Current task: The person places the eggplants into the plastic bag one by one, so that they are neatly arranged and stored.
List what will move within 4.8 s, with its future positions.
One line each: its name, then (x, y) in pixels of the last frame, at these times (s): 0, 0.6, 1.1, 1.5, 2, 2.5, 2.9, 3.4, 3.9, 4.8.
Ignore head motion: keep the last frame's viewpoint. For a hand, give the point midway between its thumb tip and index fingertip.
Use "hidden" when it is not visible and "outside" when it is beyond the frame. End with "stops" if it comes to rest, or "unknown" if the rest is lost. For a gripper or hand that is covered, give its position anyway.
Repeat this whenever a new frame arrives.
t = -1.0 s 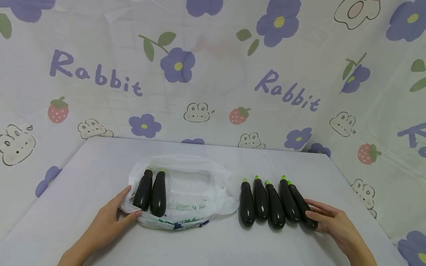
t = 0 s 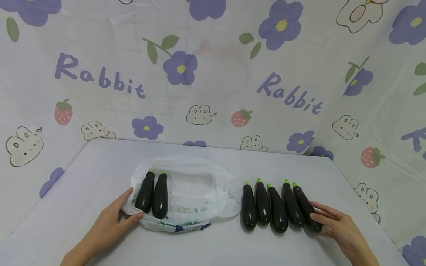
dark purple eggplant with green stem: (307, 208) (308, 208) (311, 208) (314, 206) (315, 204) (313, 202) (314, 201) (312, 201) (311, 200) (305, 200)
right hand: (303, 201) (304, 200) (307, 199) (310, 196) (311, 196) (310, 194) (311, 194) (311, 194) (310, 194) (306, 194)

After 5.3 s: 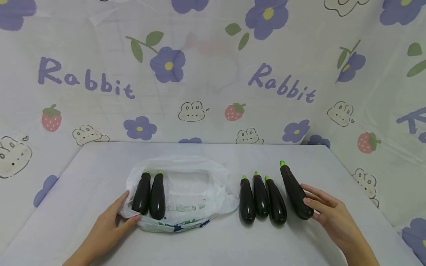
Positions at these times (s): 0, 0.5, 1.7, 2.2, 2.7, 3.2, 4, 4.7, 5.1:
dark purple eggplant with green stem: (296, 192) (289, 193) (250, 197) (223, 199) (201, 197) (185, 195) (174, 195) stops
right hand: (298, 185) (292, 187) (256, 190) (232, 191) (211, 190) (195, 188) (183, 188) (180, 190) (180, 193)

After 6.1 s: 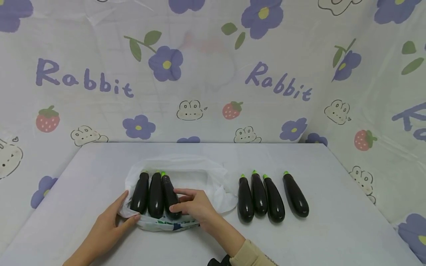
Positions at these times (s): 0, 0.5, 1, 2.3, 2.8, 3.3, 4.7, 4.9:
dark purple eggplant with green stem: (170, 197) (169, 196) (167, 191) (168, 187) stops
right hand: (180, 193) (179, 192) (178, 190) (225, 184) (291, 184) (300, 186) (292, 191) (291, 191)

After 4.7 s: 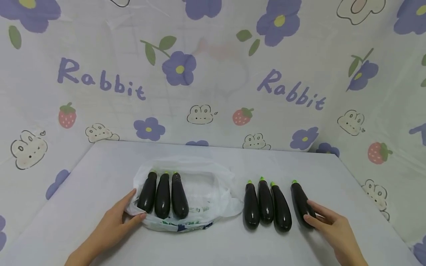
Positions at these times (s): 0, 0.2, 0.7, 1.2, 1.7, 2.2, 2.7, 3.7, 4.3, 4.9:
dark purple eggplant with green stem: (303, 205) (302, 205) (301, 206) (300, 206) (300, 206) (299, 206) (300, 206) (301, 203) (299, 203) (295, 198)

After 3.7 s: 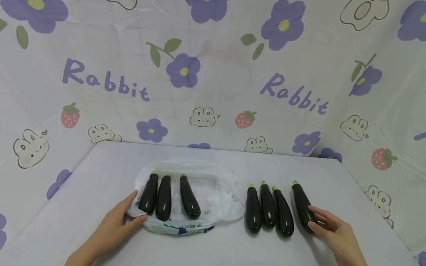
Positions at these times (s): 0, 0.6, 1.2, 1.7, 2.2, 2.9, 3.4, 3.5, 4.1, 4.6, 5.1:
dark purple eggplant with green stem: (304, 208) (302, 207) (298, 202) (261, 198) (224, 201) (203, 196) (193, 195) stops
right hand: (301, 206) (300, 206) (298, 202) (269, 199) (233, 202) (211, 193) (202, 192) (200, 194) (199, 196) stops

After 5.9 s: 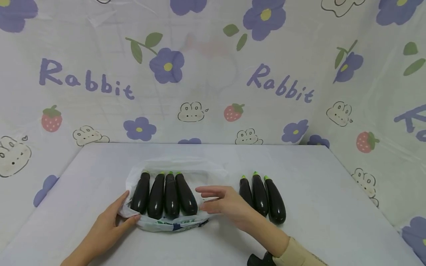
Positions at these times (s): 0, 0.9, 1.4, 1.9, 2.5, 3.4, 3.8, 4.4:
right hand: (204, 191) (283, 189) (279, 193) (276, 194) (276, 196) stops

